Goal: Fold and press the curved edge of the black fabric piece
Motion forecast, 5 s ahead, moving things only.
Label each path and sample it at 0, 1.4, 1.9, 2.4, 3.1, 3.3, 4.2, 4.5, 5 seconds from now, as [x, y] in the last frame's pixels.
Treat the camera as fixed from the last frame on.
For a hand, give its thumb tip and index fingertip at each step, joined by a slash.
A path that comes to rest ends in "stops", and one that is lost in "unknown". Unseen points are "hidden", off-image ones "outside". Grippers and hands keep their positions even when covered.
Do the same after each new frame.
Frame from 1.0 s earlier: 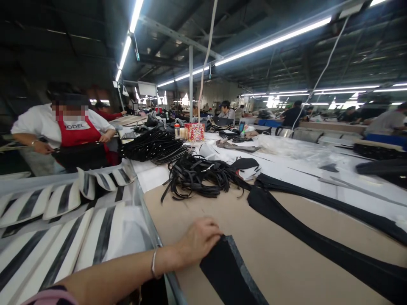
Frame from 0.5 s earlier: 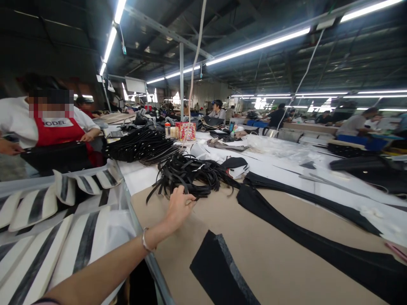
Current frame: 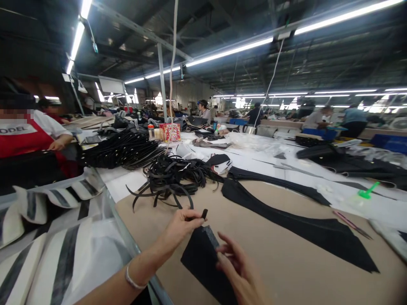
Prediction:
thin black strip: hidden [182, 190] outside outside outside outside outside outside outside
left hand: [204, 221]/[206, 227] [189, 199]/[189, 198] outside outside outside outside outside [259, 297]/outside [263, 299]/outside

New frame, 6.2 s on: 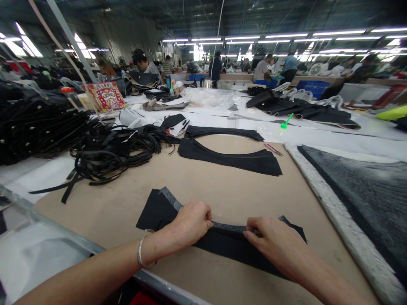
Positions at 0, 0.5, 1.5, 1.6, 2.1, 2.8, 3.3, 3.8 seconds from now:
thin black strip: [227, 232] [227, 231] [226, 232] [227, 232] [226, 232] [208, 224] stops
left hand: [208, 224]/[211, 227] [209, 223]/[210, 226] [210, 224]/[210, 227] [210, 224]/[210, 226] [207, 220]/[211, 214] [225, 246]/[248, 235] [229, 249]/[253, 239] [231, 249]/[256, 240]
right hand: [251, 231]/[254, 242] [251, 229]/[253, 241] [250, 231]/[253, 236] [249, 231]/[252, 236] [249, 233]/[255, 233] [276, 233]/[279, 238] stops

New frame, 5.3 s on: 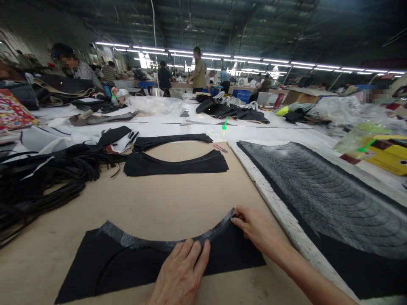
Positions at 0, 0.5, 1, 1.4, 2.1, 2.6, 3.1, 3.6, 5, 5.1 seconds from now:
thin black strip: [165, 250] [175, 251] [180, 247] [173, 248] [172, 248] [173, 247] [172, 247] [172, 247] [168, 247] [168, 247]
left hand: [193, 268]/[209, 243] [203, 272]/[209, 243] [146, 250]/[157, 243] [126, 253]/[130, 252] [124, 251]/[131, 248] [130, 248]/[130, 245] [124, 243]/[122, 239] [115, 239]/[115, 234] [101, 229]/[105, 225] [99, 229]/[104, 226]

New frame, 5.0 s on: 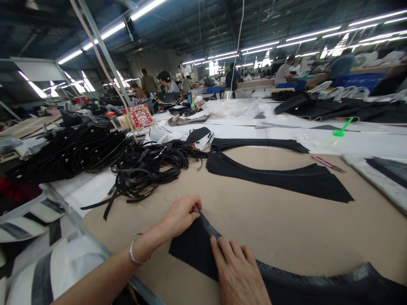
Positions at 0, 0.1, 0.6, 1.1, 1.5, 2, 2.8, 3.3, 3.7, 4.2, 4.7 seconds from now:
curved black fabric piece: [259, 283] [259, 283] [259, 283] [259, 283] [259, 283] [259, 283] [259, 279] [260, 281] [258, 278] [256, 276] [253, 271]
left hand: [197, 214]/[200, 212] [196, 213]/[200, 213] [194, 212]/[201, 213] [194, 208]/[197, 206] [189, 219]/[202, 221] [194, 216]/[203, 214] [194, 214]/[199, 221] [185, 209]/[198, 218] [180, 218]/[195, 220] [178, 219]/[193, 219] [177, 220]/[193, 219]
right hand: [223, 262]/[212, 239] [222, 261]/[212, 239] [222, 261]/[211, 239] [224, 261]/[212, 238] [223, 260]/[211, 238] [208, 228]/[207, 219] [209, 231]/[200, 228] [213, 236]/[199, 226] [209, 235]/[198, 216] [206, 232]/[197, 214] [204, 229]/[194, 214]

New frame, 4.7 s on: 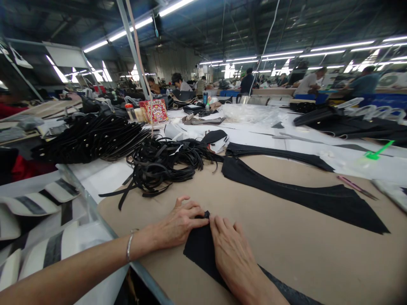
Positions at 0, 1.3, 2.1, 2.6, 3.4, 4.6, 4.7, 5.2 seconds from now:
curved black fabric piece: [267, 290] outside outside outside outside outside outside outside
left hand: [194, 222]/[211, 224] [217, 234]/[228, 239] [217, 247]/[238, 255] [225, 253]/[246, 259] [238, 277]/[263, 279] [248, 299]/[270, 299] outside/[273, 304] outside
right hand: [222, 237]/[210, 219] [235, 253]/[228, 244] [250, 269]/[242, 268] [262, 280]/[250, 281] outside outside outside outside

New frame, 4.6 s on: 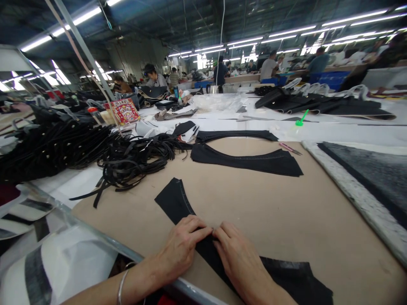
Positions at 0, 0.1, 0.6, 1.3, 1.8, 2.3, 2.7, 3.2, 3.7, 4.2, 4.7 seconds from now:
curved black fabric piece: [218, 257] [219, 259] [225, 263] [229, 271] [221, 267] [222, 267] [224, 267] [222, 266] stops
left hand: [199, 236]/[215, 232] [201, 242]/[217, 235] [202, 245]/[222, 241] [220, 265]/[238, 253] [210, 250]/[228, 250] [219, 263]/[237, 256] [224, 264]/[245, 261] [235, 275]/[251, 267] [239, 274]/[258, 272] [258, 291]/[277, 282] [264, 290]/[286, 287]
right hand: [220, 241]/[212, 243] [220, 242]/[213, 244] [239, 256]/[230, 260] [252, 265]/[239, 267] [237, 258]/[231, 263] [251, 266]/[243, 273] [259, 270]/[247, 275] [267, 278]/[258, 285] [282, 287]/[275, 294] [290, 290]/[286, 298] [310, 299]/[301, 304]

